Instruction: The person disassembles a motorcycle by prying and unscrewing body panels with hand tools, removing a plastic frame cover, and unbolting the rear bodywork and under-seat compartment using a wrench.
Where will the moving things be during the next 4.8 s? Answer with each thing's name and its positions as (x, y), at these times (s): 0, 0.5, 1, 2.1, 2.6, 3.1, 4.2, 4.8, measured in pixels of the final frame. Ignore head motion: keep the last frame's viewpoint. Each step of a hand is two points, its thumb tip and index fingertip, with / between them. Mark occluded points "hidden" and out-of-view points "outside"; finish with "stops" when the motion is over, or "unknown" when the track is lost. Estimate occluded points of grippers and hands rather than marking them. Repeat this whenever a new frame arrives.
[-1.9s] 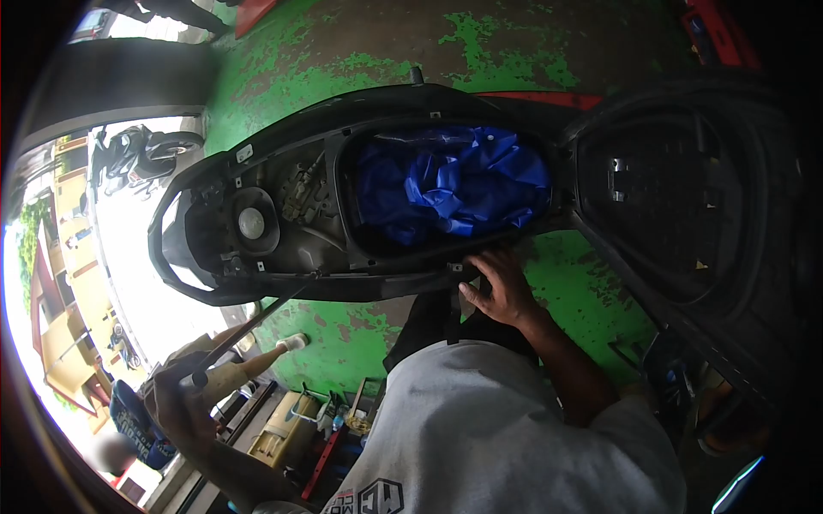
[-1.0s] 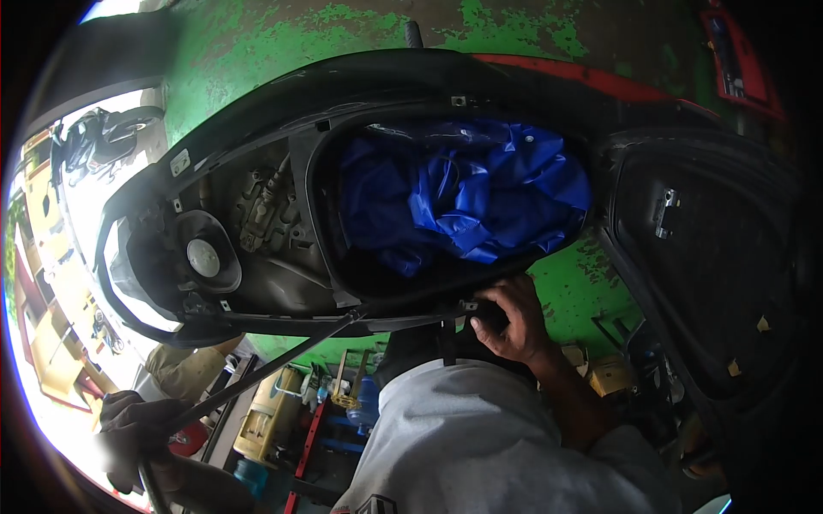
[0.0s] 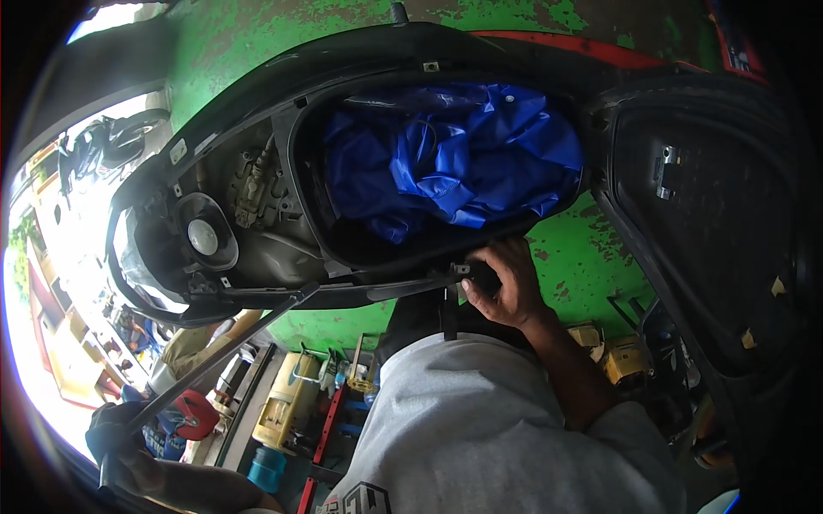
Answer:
metal T-handle socket wrench: (199, 370) (203, 369) (214, 414) (239, 194) (256, 189) (227, 191) (186, 268) (182, 266)
black scooter rear body panel: (302, 64) (302, 64) (302, 64) (309, 58) (281, 68) (289, 77) (288, 57) (285, 58)
left hand: (108, 429)/(119, 414) (148, 413)/(140, 389) (166, 458)/(164, 444) (180, 292)/(199, 280) (178, 293)/(194, 276) (170, 304)/(183, 286) (115, 325)/(97, 297) (157, 357)/(147, 345)
right hand: (466, 284)/(472, 260) (465, 297)/(466, 259) (471, 303)/(474, 265) (506, 64)/(484, 18) (506, 40)/(482, 7) (499, 78)/(462, 21) (456, 34)/(439, 13) (455, 33)/(438, 14)

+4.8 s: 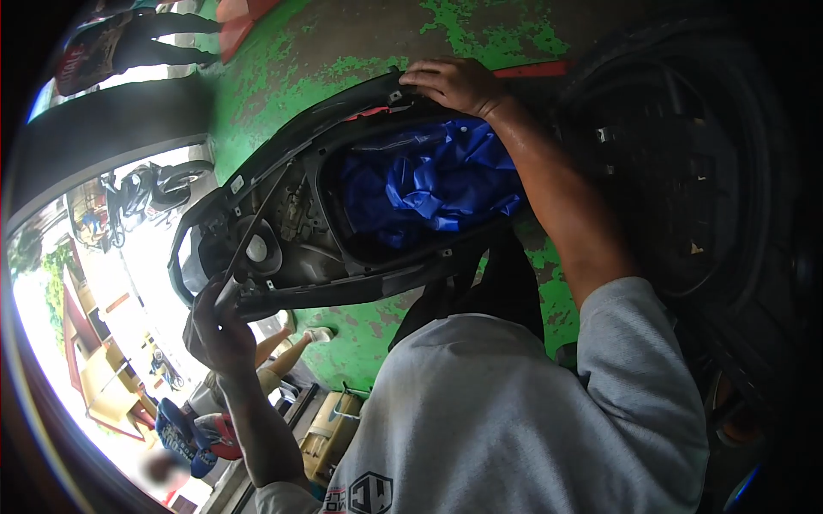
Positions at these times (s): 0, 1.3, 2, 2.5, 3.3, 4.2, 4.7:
metal T-handle socket wrench: (247, 238) (246, 251) (234, 242) (242, 236) (232, 201) (250, 205) (246, 185)
black scooter rear body panel: (309, 122) (293, 139) stops
left hand: (219, 292)/(214, 283) (232, 316)/(229, 309) (214, 293)/(208, 280) (213, 297)/(213, 294) (224, 203)/(229, 195) (255, 243)/(250, 207) (250, 218)/(240, 177)
right hand: (414, 91)/(400, 80) (338, 141)/(322, 99) (326, 133)/(325, 120) (328, 134)/(325, 118) (328, 130)/(331, 109) stops

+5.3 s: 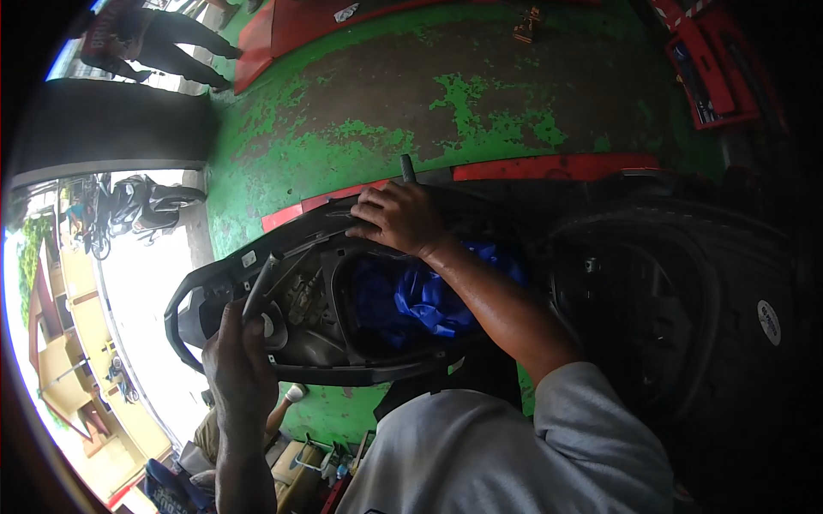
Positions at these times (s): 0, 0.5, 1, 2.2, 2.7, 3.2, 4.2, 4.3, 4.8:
metal T-handle socket wrench: (267, 285) (273, 275) (224, 301) (253, 321) (267, 260) (292, 307) (273, 333) (272, 338) (276, 328)
left hand: (249, 317)/(252, 304) (269, 318)/(282, 278) (214, 290)/(220, 270) (251, 315)/(261, 300) (245, 233)/(230, 235) (284, 350)/(281, 332) (266, 334)/(272, 321) (268, 340)/(274, 324) (246, 309)/(270, 289)

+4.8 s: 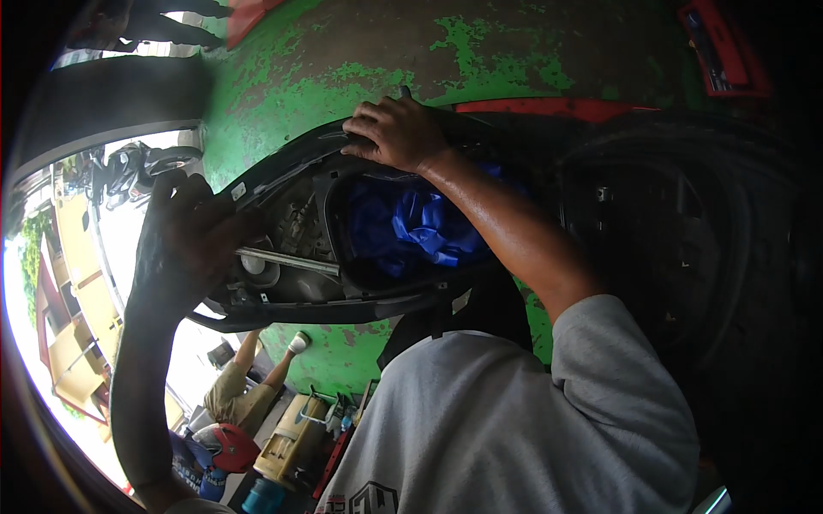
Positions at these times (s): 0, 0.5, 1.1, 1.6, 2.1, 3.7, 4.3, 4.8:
metal T-handle socket wrench: (255, 244) (240, 239) (236, 214) (258, 187) (266, 186) (222, 161) (215, 224) (272, 193)
black scooter rear body panel: (302, 149) (303, 148) (304, 150) (304, 149) (300, 150) (278, 160) stops
left hand: (224, 226)/(248, 199) (232, 253)/(232, 214) (243, 227)/(224, 201) (297, 220)/(234, 200) (310, 216)/(245, 188) (248, 205)/(220, 225) (245, 239)/(253, 230) (257, 243)/(284, 221)
right hand: (346, 155)/(351, 126) (343, 154)/(349, 125) (345, 152)/(350, 124) (347, 150)/(351, 122) (345, 150)/(350, 122) (269, 115)/(277, 196) (172, 150)/(186, 181) (307, 199)/(295, 176)

